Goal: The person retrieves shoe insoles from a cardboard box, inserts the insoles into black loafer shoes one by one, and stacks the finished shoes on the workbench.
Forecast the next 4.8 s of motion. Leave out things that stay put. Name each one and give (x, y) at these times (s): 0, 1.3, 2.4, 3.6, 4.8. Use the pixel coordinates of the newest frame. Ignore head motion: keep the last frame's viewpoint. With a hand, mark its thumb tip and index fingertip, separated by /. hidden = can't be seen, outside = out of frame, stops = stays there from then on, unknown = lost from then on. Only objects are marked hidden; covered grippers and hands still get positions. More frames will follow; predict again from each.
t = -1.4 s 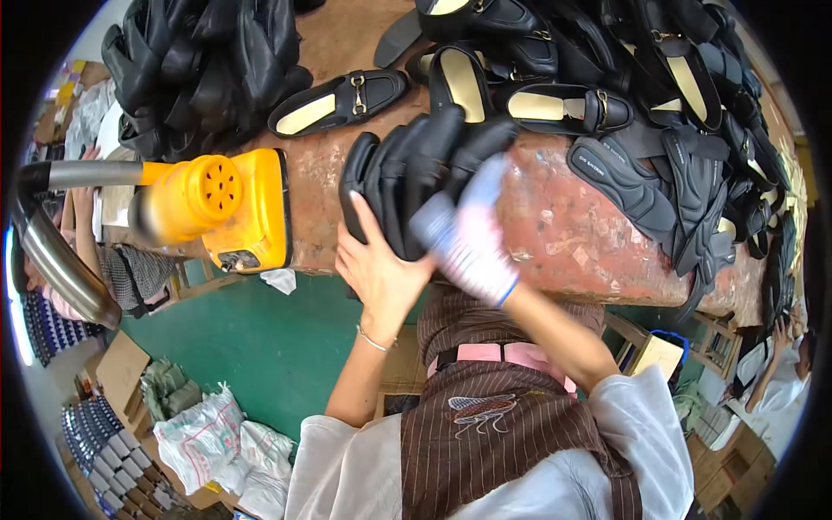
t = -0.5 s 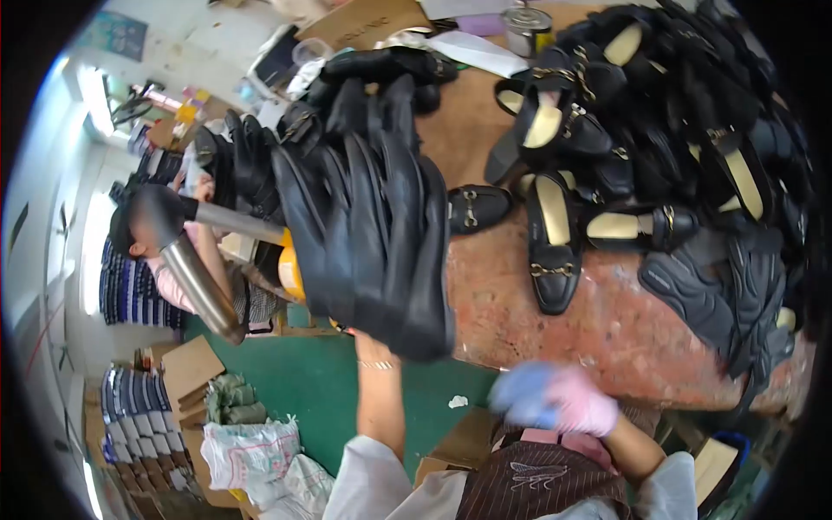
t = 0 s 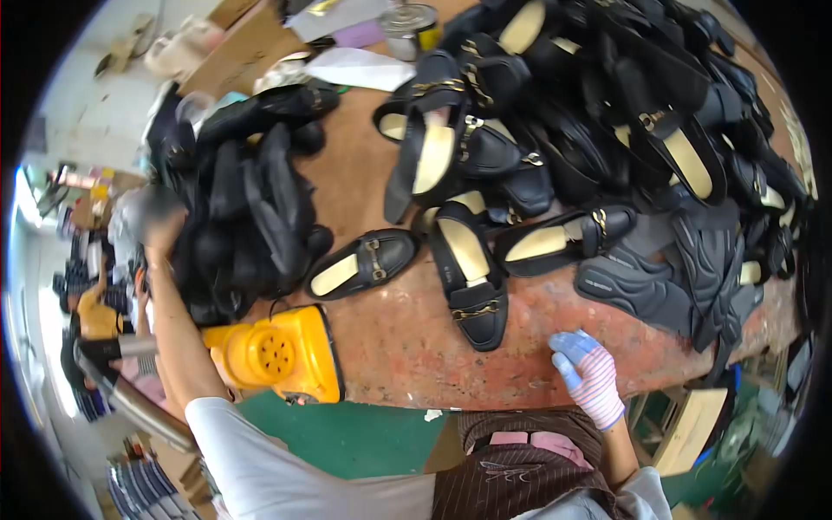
bunch of grey-black insoles: hidden hidden (516, 486) (509, 454) (529, 514)
left hand: (182, 212)/(156, 206) (614, 372)/(626, 342) (597, 496)/(611, 495) (633, 485)/(638, 479) (601, 497)/(612, 493)
right hand: (560, 358)/(559, 345) (637, 458)/(659, 456) (512, 489)/(494, 482) (506, 445)/(506, 442) outside/(519, 514)

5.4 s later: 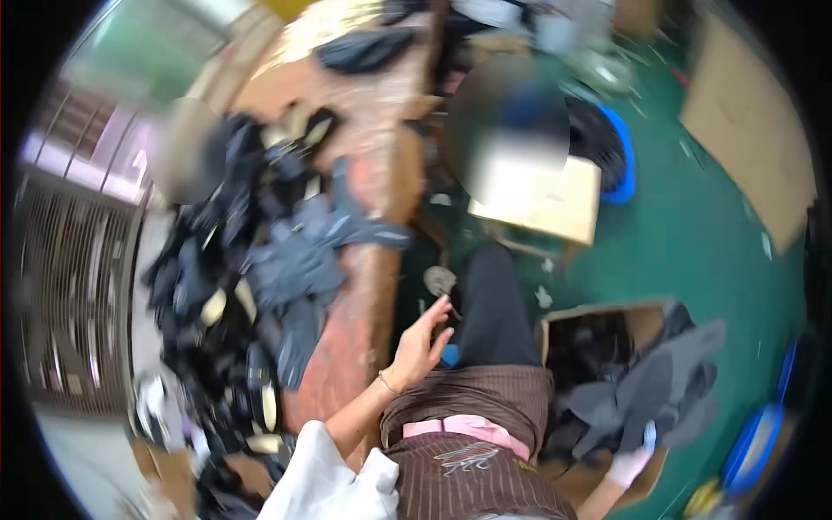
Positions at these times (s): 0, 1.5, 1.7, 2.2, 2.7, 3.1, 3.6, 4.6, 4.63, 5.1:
bunch of grey-black insoles: (650, 387) (247, 197) (252, 194) (254, 255) (273, 255) stops
black loafer with gold buckle: hidden (264, 448) (267, 450) (312, 450) (299, 430) (299, 430) (316, 425) (324, 438) (324, 439) (325, 445)
black insole with grey underside: hidden hidden hidden hidden (270, 404) (252, 319) (284, 350) (335, 423) (335, 424) (328, 429)
black insole with grey underside: hidden hidden hidden hidden (295, 394) (250, 343) (268, 363) stops
left hand: (445, 329)/(437, 293) (297, 440)/(276, 448) (298, 445)/(276, 449) (305, 426)/(300, 439) (252, 424)/(260, 411) (242, 403)/(227, 398) (342, 460)/(319, 455) (353, 454)/(304, 487) (353, 455)/(304, 487) (339, 464)/(320, 464)
right hand: (643, 434)/(648, 412) (234, 262)/(231, 236) (235, 255)/(234, 242) (209, 322)/(208, 295) (286, 407)/(280, 399) (273, 318)/(262, 322) (272, 326)/(271, 328) (336, 461)/(338, 461) (337, 461)/(339, 461) (342, 466)/(341, 471)

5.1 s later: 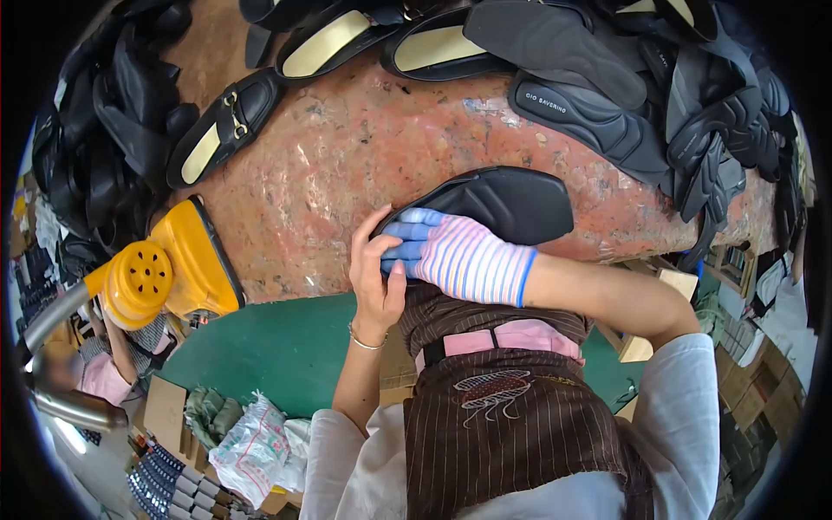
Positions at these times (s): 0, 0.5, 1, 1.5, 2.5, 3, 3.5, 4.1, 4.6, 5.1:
black loafer with gold buckle: (449, 227) (502, 213) (505, 190) (503, 180) (510, 177) (282, 250) (265, 249) stops
black loafer with gold buckle: (449, 47) (449, 47) (449, 47) (449, 47) (449, 47) (449, 47) (488, 44) (427, 184) (448, 166) (412, 226)
black insole with grey underside: (478, 214) (499, 205) (498, 234) (502, 214) (508, 245) (290, 285) (275, 280) stops
black insole with grey underside: (591, 126) (591, 126) (591, 126) (591, 126) (591, 126) (590, 122) (632, 132) (670, 244) (670, 202) (439, 214)
black insole with grey underside: hidden hidden hidden hidden hidden hidden hidden (505, 140) (588, 124) (588, 124)
left hand: (421, 268)/(390, 225) (476, 263)/(456, 222) (474, 187)/(464, 150) (520, 260)/(444, 223) (526, 263)/(448, 227) (320, 311)/(280, 307) (454, 88)/(449, 64) (560, 153)/(554, 127) (415, 237)/(388, 213) (409, 282)/(296, 249)
right hand: (422, 274)/(399, 265) (522, 205)/(518, 161) (506, 258)/(499, 214) (487, 245)/(485, 207) (480, 152)/(489, 131) (577, 145)/(587, 105) (640, 121)/(653, 103) (699, 283)/(694, 244) (703, 209)/(684, 168) (392, 277)/(374, 261)

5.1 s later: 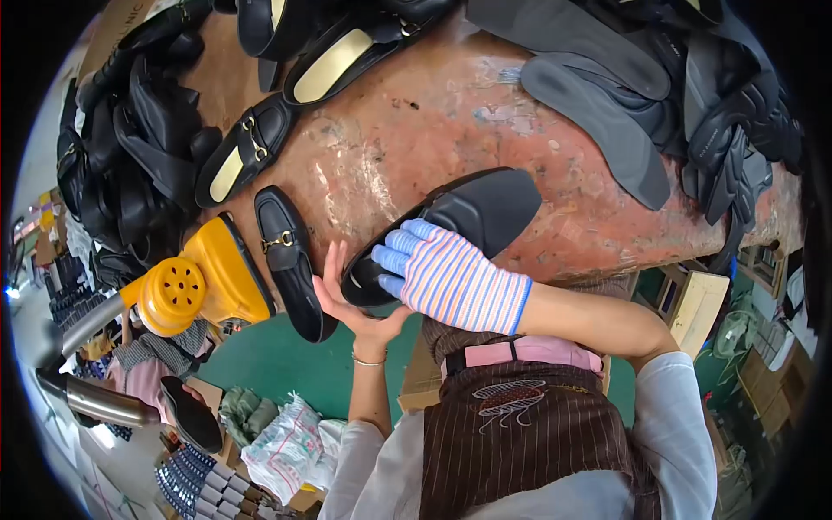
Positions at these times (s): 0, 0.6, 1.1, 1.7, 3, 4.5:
black loafer with gold buckle: (422, 243) (413, 241) (419, 250) (451, 196) (442, 192) (281, 262)
black loafer with gold buckle: outside outside outside outside outside (455, 250)
black insole with grey underside: (455, 227) (451, 235) (445, 234) (461, 229) (450, 239) (296, 296)
black insole with grey underside: (601, 127) (601, 127) (601, 127) (601, 127) (601, 127) (531, 234)
left hand: (425, 295)/(315, 267) (417, 309)/(305, 271) (385, 286)/(360, 264) (484, 314)/(480, 301) (483, 311)/(469, 298) (422, 301)/(399, 264)
right hand: (408, 291)/(392, 275) (396, 288)/(384, 270) (420, 281)/(410, 262) (467, 259)/(448, 226) (431, 255)/(419, 233) (492, 299)/(464, 278)

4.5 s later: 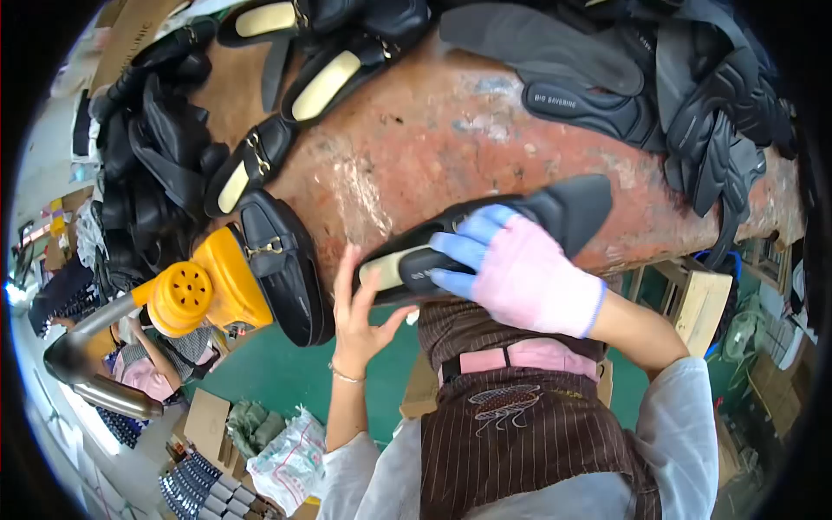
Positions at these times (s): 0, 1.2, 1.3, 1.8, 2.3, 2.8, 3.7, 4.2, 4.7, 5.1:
black loafer with gold buckle: (442, 253) (451, 228) (466, 224) (463, 195) (474, 195) (471, 191) (257, 262) (262, 264) (234, 279) (232, 287)
black insole with grey underside: (543, 45) (543, 45) (543, 45) (543, 45) (543, 45) (543, 45) (525, 39) (532, 102) (525, 112) (519, 123)
black insole with grey underside: (510, 234) (458, 210) (464, 213) (471, 231) (482, 228) (486, 220) hidden hidden hidden hidden
left hand: (410, 302)/(386, 265) (462, 297)/(435, 273) (485, 299)/(466, 272) (498, 306)/(488, 284) (495, 302)/(487, 283) (501, 300)/(490, 288) (296, 339)/(280, 344) (329, 332)/(305, 339) (287, 318)/(265, 323) (342, 110)/(330, 100)
right hand: (468, 293)/(441, 274) (447, 193)/(443, 156) (467, 199)/(457, 159) (472, 224)/(454, 197) (479, 246)/(464, 208) (447, 196)/(448, 174) (551, 64)/(553, 19) (557, 90)/(549, 46) (552, 123)/(542, 77) (555, 137)/(542, 91)

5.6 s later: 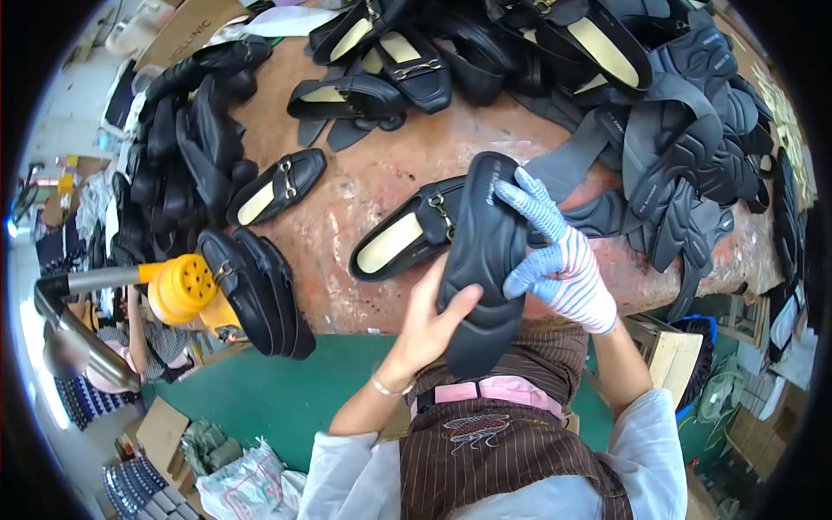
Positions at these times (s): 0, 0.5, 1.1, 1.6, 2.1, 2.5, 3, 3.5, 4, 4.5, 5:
black loafer with gold buckle: (413, 230) (413, 230) (413, 230) (413, 230) (416, 284) (407, 285) (399, 283) (429, 271) (450, 258) (442, 244) (448, 245)
black insole with grey underside: (508, 219) (507, 252) (463, 260) (605, 180) stops
black insole with grey underside: (486, 264) (527, 258) (582, 239) (543, 274) (490, 269) (430, 281) (425, 277) (426, 266) (451, 293) (444, 280) (452, 279)
left hand: (474, 288)/(466, 242) (544, 325)/(508, 238) (477, 274)/(474, 253) (462, 295)/(447, 282) (384, 331)/(353, 296) (405, 322)/(306, 301) (380, 321)/(343, 284) (417, 322)/(397, 292) (420, 257)/(410, 217) (476, 311)/(413, 277) (483, 313)/(403, 284)
right hand: (521, 272)/(515, 267) (515, 298)/(516, 230) (586, 249)/(573, 203) (573, 226)/(522, 221) (460, 299)/(450, 275) (378, 312)/(373, 298) (377, 330)/(363, 320) (428, 251)/(417, 225) (466, 322)/(446, 287) (440, 288)/(436, 253) (425, 264)/(429, 235)

